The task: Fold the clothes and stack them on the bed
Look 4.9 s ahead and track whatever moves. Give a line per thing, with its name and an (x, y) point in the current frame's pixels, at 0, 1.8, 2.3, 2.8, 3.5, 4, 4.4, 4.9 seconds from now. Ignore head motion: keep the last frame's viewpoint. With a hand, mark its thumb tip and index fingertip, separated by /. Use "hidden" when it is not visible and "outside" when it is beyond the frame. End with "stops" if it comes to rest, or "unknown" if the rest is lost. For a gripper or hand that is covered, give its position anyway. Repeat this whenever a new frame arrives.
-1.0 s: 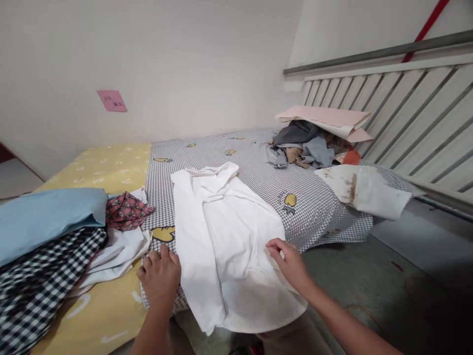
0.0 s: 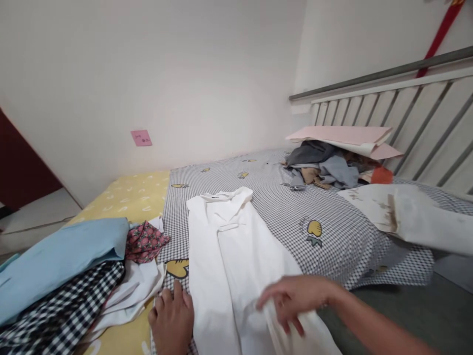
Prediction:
white collared shirt: (244, 276) (252, 284) (253, 288) (254, 294) stops
right hand: (278, 322)/(258, 310) (309, 260)/(300, 263) (308, 292)/(300, 293) (334, 340)/(337, 349) (317, 337)/(309, 322) (334, 318)/(329, 304) outside outside

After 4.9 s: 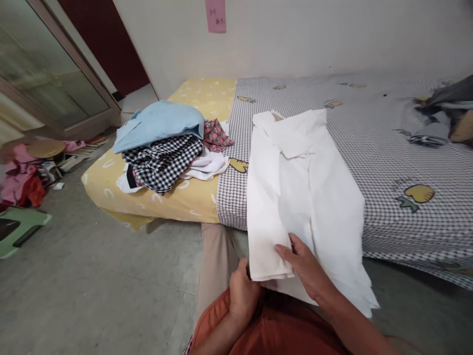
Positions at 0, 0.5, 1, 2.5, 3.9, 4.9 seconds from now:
white collared shirt: (305, 202) (305, 201) (304, 205) (298, 211) (298, 171) (289, 163)
left hand: (257, 270)/(256, 272) (258, 270)/(254, 276) (264, 278)/(263, 269) (251, 253)/(250, 254) (256, 174)/(259, 172) (250, 198)/(254, 198)
right hand: (275, 243)/(277, 242) (287, 254)/(278, 232) (267, 272)/(262, 278) (374, 245)/(370, 242) unknown

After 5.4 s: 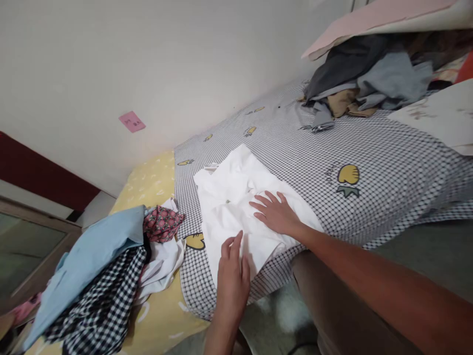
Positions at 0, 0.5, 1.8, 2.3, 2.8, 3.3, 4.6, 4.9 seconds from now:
left hand: (247, 256)/(243, 234) (227, 280)/(242, 294) (241, 217)/(234, 207) (237, 216)/(229, 206) stops
right hand: (255, 213)/(249, 203) (255, 213)/(250, 203) (259, 207)/(251, 206) (249, 222)/(244, 214) (283, 190)/(283, 188) (272, 190)/(273, 187) (338, 213)/(348, 216) (345, 199)/(343, 183)

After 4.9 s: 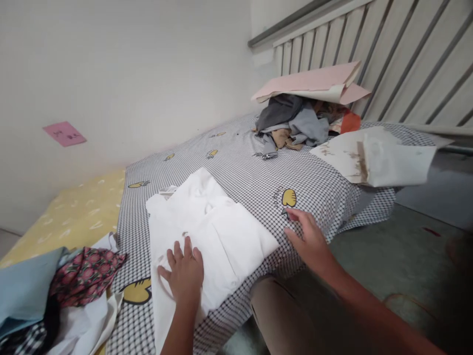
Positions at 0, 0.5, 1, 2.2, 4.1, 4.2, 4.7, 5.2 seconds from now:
white collared shirt: (207, 242) (207, 245) (210, 242) (212, 249) (225, 265) (226, 264) (225, 267) (217, 270)
left hand: (193, 249)/(186, 239) (193, 253)/(186, 241) (196, 258)/(188, 245) (159, 347)/(178, 292) (166, 285)/(164, 285) stops
right hand: (288, 226)/(285, 211) (220, 237)/(214, 226) (221, 234)/(217, 224) (265, 235)/(253, 231) (251, 225)/(247, 212) (243, 211)/(239, 197) (218, 224)/(222, 227) (206, 224)/(202, 225)

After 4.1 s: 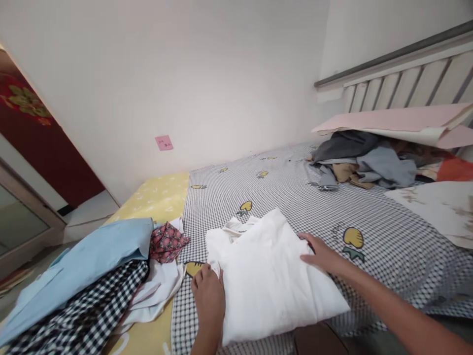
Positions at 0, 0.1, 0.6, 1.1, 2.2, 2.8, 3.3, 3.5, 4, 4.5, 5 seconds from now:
white collared shirt: (270, 278) (270, 278) (271, 279) (261, 279) (266, 276) (267, 281) (254, 247) (255, 253) (255, 253) (255, 255) (254, 251)
left hand: (218, 270)/(213, 271) (218, 271)/(213, 271) (218, 271)/(214, 272) (217, 270)/(214, 272) (218, 270)/(213, 273) (209, 269)/(207, 265) (208, 214)/(205, 223) (205, 223)/(198, 219) (227, 240)/(224, 229) (226, 244)/(222, 232) (216, 246)/(217, 240)
right hand: (302, 248)/(298, 235) (297, 231)/(293, 217) (271, 235)/(274, 239) (258, 232)/(252, 232) (274, 237)/(268, 231) (297, 255)/(298, 248) (273, 203)/(278, 201) (269, 204)/(268, 196) (253, 221)/(251, 212) (274, 226)/(271, 217) (309, 242)/(303, 234)

